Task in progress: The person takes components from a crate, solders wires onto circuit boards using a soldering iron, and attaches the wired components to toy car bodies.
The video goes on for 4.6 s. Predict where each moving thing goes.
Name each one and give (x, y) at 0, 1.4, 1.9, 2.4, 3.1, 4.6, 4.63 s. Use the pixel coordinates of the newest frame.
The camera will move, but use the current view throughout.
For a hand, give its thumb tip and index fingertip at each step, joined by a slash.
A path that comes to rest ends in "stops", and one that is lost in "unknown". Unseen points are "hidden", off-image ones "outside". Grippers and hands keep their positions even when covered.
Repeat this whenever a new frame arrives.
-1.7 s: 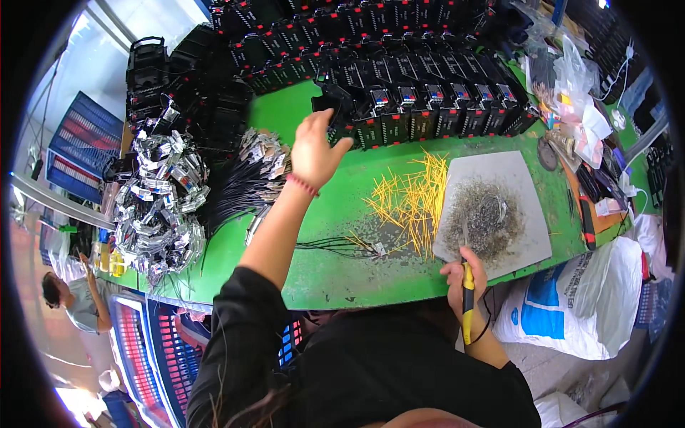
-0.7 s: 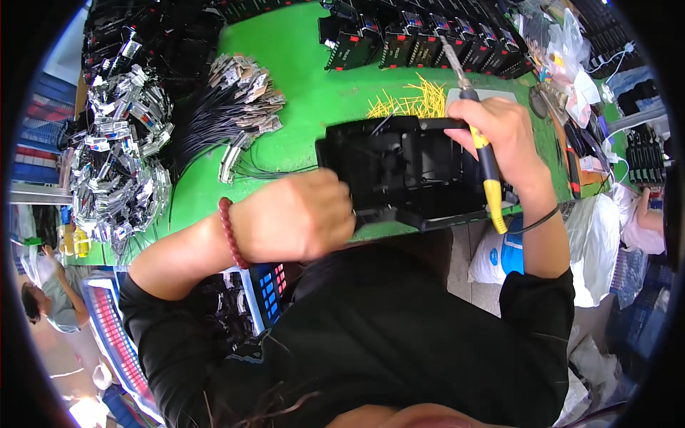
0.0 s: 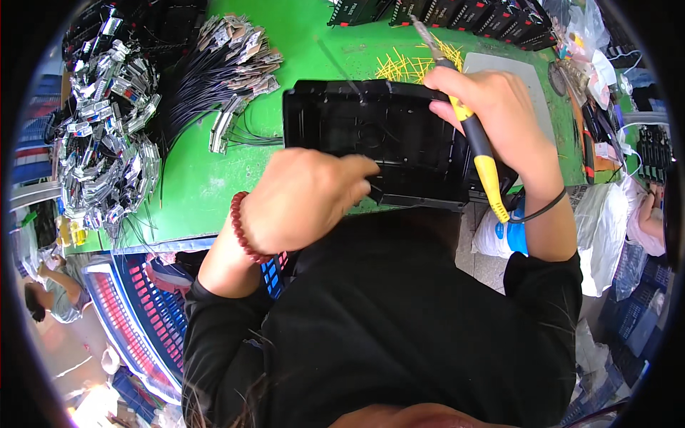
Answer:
yellow and black soldering iron: (472, 128) (446, 176) (446, 173) (444, 174) (440, 180) (437, 171) (437, 170)
black toy car body: (385, 141) (332, 95) stops
left hand: (349, 188)/(371, 164) (385, 149)/(383, 144) stops
right hand: (438, 101)/(441, 89) (410, 147)/(419, 133) (413, 145)/(422, 132) (410, 146)/(417, 129) (406, 154)/(411, 143) (398, 155)/(411, 127) (398, 154)/(411, 127)

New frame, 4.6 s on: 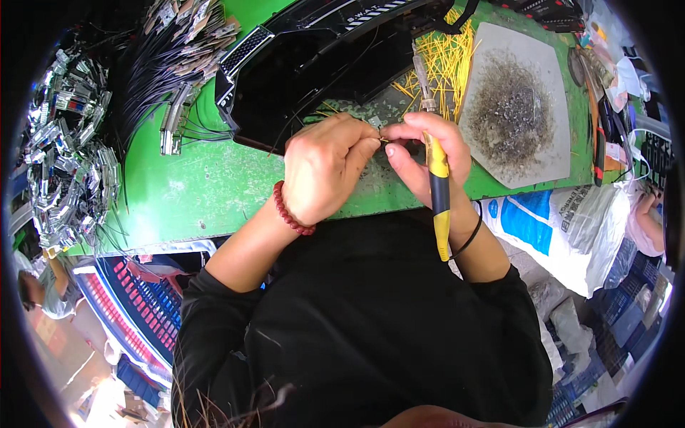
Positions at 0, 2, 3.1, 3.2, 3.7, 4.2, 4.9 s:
yellow and black soldering iron: (438, 173) (429, 177) (568, 197) (571, 201) (485, 188) (479, 182) (489, 186)
small circuit board with wires: (376, 124) (385, 140) (379, 139) (385, 139) stops
left hand: (374, 141)/(369, 137) (369, 137)/(371, 135) (359, 138)/(360, 137) (366, 137)/(364, 138) (368, 136)/(365, 136) stops
right hand: (389, 147)/(408, 115) (403, 145)/(401, 121) (556, 160)/(556, 160) (562, 169)/(563, 170) (448, 168)/(457, 160) (438, 162)/(449, 154) (457, 163)/(463, 153)

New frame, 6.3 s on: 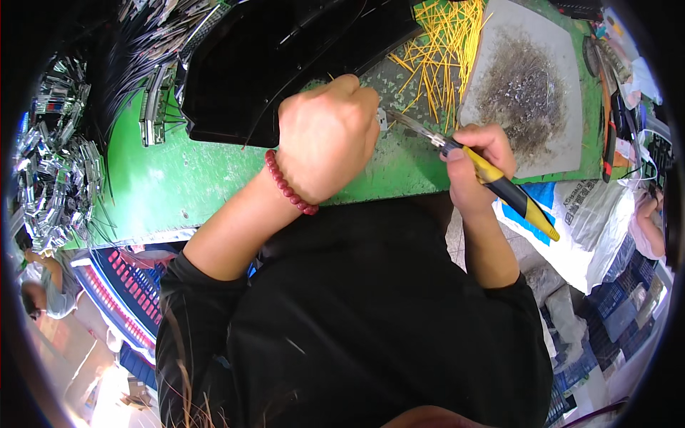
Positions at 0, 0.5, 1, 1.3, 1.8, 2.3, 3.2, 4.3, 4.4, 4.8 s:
yellow and black soldering iron: (490, 175) (484, 174) (490, 178) (491, 182) (492, 181) (487, 180) (495, 177) (427, 162) (414, 161) (413, 166)
black toy car body: (287, 59) (287, 59) (287, 59) (287, 59) (287, 59) (287, 59) (287, 59) (287, 59) (287, 59) (317, 14)
small circuit board with wires: (381, 119) (382, 120) (381, 118) (381, 117) (381, 119) (381, 118) (380, 118) (383, 103) stops
left hand: (365, 114)/(358, 119) (364, 114)/(357, 121) (360, 113)/(356, 120) (361, 114)/(356, 119) (365, 112)/(355, 118) (365, 109)/(354, 119) (367, 110)/(354, 120) (368, 111)/(361, 112) (370, 111)/(363, 110) (325, 95)/(334, 87)
right hand: (447, 148)/(457, 140) (437, 147)/(449, 140) (449, 149)/(460, 143) (450, 155)/(461, 145) (450, 155)/(462, 144) (441, 152)/(455, 146) (463, 145)/(474, 132) (398, 117)/(401, 105) (393, 127)/(392, 114) (396, 127)/(395, 120)

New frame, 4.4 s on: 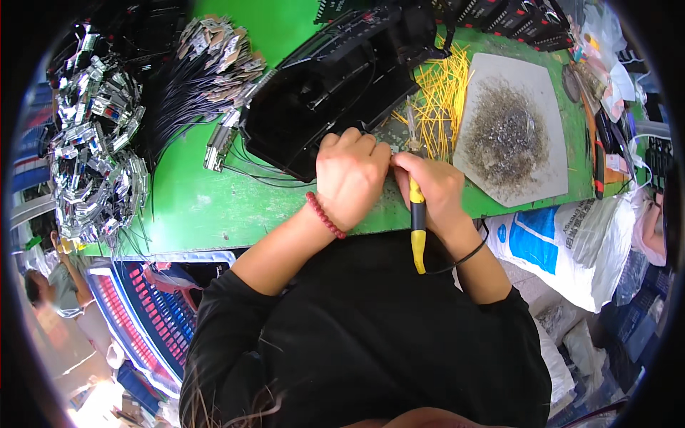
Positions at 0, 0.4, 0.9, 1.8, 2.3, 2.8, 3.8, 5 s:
yellow and black soldering iron: (417, 199) (417, 202) (423, 198) (456, 190) (456, 202) (451, 206) (562, 221) (474, 232)
left hand: (383, 160)/(377, 160) (350, 148)/(356, 142) (373, 171)/(385, 157) (391, 169)/(389, 166) (392, 175)/(390, 171) (390, 179)/(388, 176) (378, 172)/(377, 169) (384, 169)/(381, 168)
right hand: (401, 173)/(399, 162) (403, 173)/(402, 167) (401, 169)/(401, 160) (413, 172)/(433, 142) (411, 185)/(432, 156) (408, 185)/(424, 163) (549, 186)/(553, 185) (440, 215)/(452, 205)

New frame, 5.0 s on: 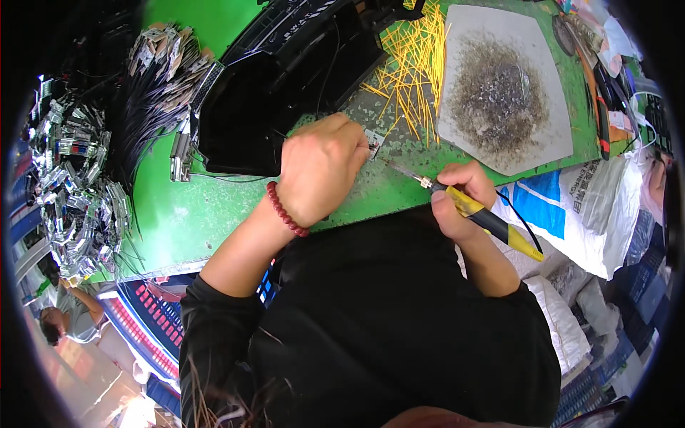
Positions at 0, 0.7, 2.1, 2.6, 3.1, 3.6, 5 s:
yellow and black soldering iron: (473, 211) (415, 185) (429, 181) (421, 180) (419, 172) (484, 198) (485, 200)
left hand: (361, 148)/(357, 148) (360, 150)/(350, 144) (351, 153)/(363, 139) (362, 142)/(368, 133) (358, 151)/(368, 145) (351, 151)/(373, 140) (366, 157)/(367, 153)
right hand: (432, 194)/(445, 182) (383, 162)/(374, 139) (399, 150)/(395, 132) (387, 156)/(389, 126) (392, 149)/(383, 123) (446, 176)/(444, 151) (447, 178)/(462, 166)

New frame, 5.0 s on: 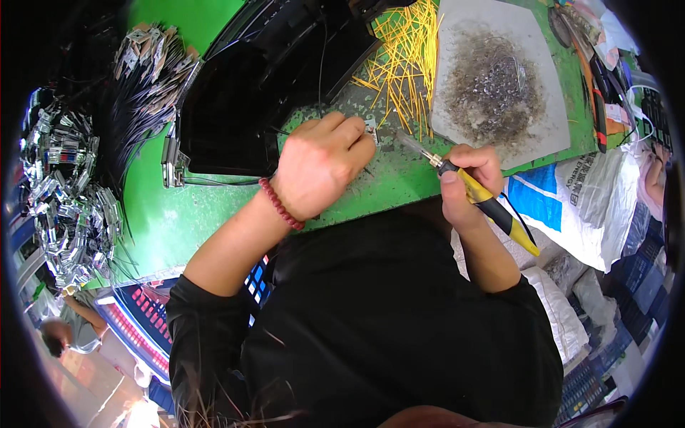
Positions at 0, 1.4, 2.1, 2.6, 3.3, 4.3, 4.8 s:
yellow and black soldering iron: (481, 196) (453, 179) (454, 187) (446, 191) (542, 200) (568, 173) (515, 200)
left hand: (356, 154)/(357, 150) (379, 162)/(378, 156) (378, 165)/(377, 159) (380, 168)/(378, 161) (364, 148)/(362, 146) (358, 153)/(356, 150) (365, 145)/(361, 143)
right hand: (441, 174)/(456, 161) (401, 160)/(418, 128) (396, 166)/(416, 131) (395, 165)/(412, 136) (524, 168)/(511, 141) (548, 131)/(552, 137) (483, 175)/(493, 169)

